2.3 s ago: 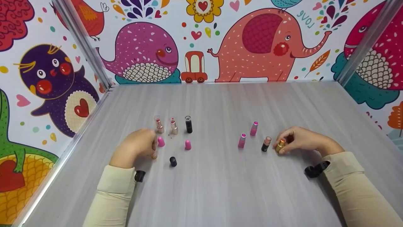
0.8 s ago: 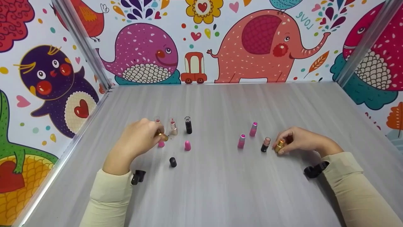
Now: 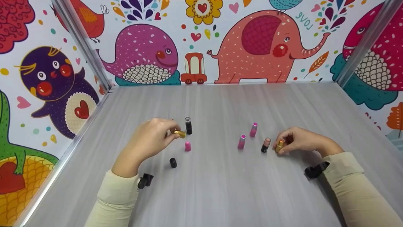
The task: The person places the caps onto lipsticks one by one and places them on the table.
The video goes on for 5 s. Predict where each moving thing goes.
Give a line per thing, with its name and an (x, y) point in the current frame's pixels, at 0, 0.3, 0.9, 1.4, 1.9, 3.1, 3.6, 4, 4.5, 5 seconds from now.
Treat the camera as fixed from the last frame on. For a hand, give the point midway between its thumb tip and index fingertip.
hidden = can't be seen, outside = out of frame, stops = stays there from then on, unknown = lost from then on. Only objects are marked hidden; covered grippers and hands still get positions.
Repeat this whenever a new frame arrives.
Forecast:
gold lipstick cap: (179, 134) (183, 134) (188, 135) (189, 135) (191, 135) (195, 138) (195, 137) (198, 136) (204, 137) (212, 143)
gold lipstick tube: (280, 146) (280, 145) (282, 139) (277, 129) (272, 129) (259, 139) (257, 140) (255, 141) (250, 144) (241, 150)
left hand: (180, 138) (183, 138) (187, 139) (188, 139) (190, 139) (196, 142) (196, 142) (198, 140) (203, 142) (210, 147)
right hand: (276, 153) (276, 152) (279, 147) (273, 138) (268, 139) (259, 148) (257, 149) (254, 151) (250, 153) (242, 159)

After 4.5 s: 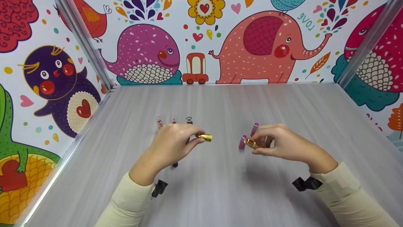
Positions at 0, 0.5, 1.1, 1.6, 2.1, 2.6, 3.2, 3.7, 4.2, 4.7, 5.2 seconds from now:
gold lipstick cap: (205, 137) (213, 142) (224, 148) (229, 151) (230, 153) (229, 154) (229, 147) (218, 132) (209, 124) (206, 115) (205, 120)
gold lipstick tube: (251, 144) (243, 150) (239, 152) (240, 155) (239, 155) (239, 155) (239, 150) (231, 134) (217, 127) (212, 120) (207, 126)
left hand: (204, 141) (212, 147) (223, 152) (228, 155) (229, 156) (229, 159) (229, 151) (216, 135) (208, 127) (208, 118) (208, 121)
right hand: (251, 153) (244, 159) (241, 163) (239, 163) (236, 161) (235, 163) (236, 156) (241, 148) (249, 137) (252, 133) (257, 131)

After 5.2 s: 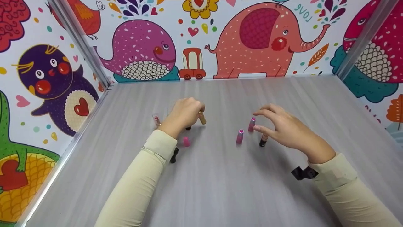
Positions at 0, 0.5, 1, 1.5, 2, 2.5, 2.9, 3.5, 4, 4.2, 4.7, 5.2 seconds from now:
left hand: (204, 117) (202, 117) (203, 121) (203, 120) (204, 115) (199, 117) (192, 129) (182, 142) (176, 159) (175, 161) (172, 160) (170, 160)

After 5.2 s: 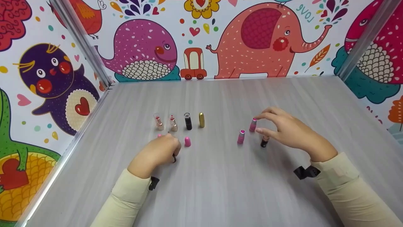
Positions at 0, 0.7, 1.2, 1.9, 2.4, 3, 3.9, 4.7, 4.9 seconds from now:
black lipstick cap: (174, 158) (174, 158) (174, 158) (175, 158) (175, 158) (174, 158) (180, 155) (188, 149) (190, 146)
left hand: (171, 160) (170, 159) (170, 159) (170, 160) (170, 160) (170, 160) (178, 160) (189, 153) (191, 150)
right hand: (255, 130) (264, 142) (263, 147) stops

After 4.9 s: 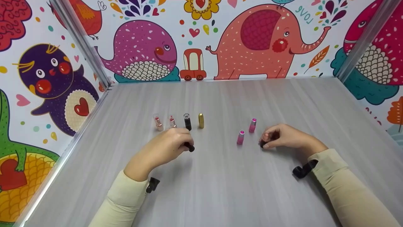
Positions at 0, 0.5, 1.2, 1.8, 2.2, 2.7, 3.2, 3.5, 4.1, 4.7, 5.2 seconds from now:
black lipstick cap: (190, 147) (194, 148) (196, 148) (197, 143) (198, 143) (198, 143) (199, 143) (200, 142) (204, 144) (205, 142) (209, 143)
black and rose-gold lipstick tube: (264, 142) (264, 142) (267, 138) (268, 135) (267, 133) (266, 132) (263, 132) (261, 133) (256, 137) (251, 143) (249, 146)
left hand: (191, 151) (195, 152) (197, 153) (198, 148) (199, 148) (199, 148) (200, 148) (201, 147) (205, 148) (206, 147) (210, 149)
right hand: (265, 148) (264, 148) (266, 146) (267, 142) (267, 141) (265, 142) (262, 142) (261, 143) (258, 148) (253, 153) (251, 157)

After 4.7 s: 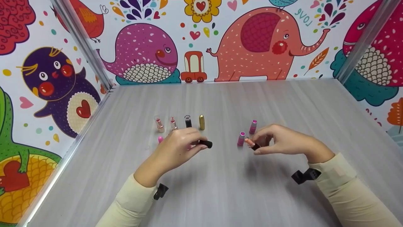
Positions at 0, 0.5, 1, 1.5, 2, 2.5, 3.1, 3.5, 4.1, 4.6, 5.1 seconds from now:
black lipstick cap: (206, 144) (210, 145) (212, 147) (214, 148) (214, 149) (218, 151) (222, 155) (225, 157) (228, 161) stops
black and rose-gold lipstick tube: (252, 144) (250, 147) (247, 151) (246, 152) (245, 153) (243, 156) (239, 162) (238, 164) (239, 166) (237, 165) (235, 165)
left hand: (207, 148) (211, 150) (214, 152) (216, 153) (216, 154) (219, 155) (223, 159) (225, 162) (229, 165) (228, 166) (228, 168)
right hand: (253, 154) (251, 158) (249, 161) (247, 162) (246, 162) (244, 165) (241, 171) (241, 172) (238, 173) (235, 172) (234, 173)

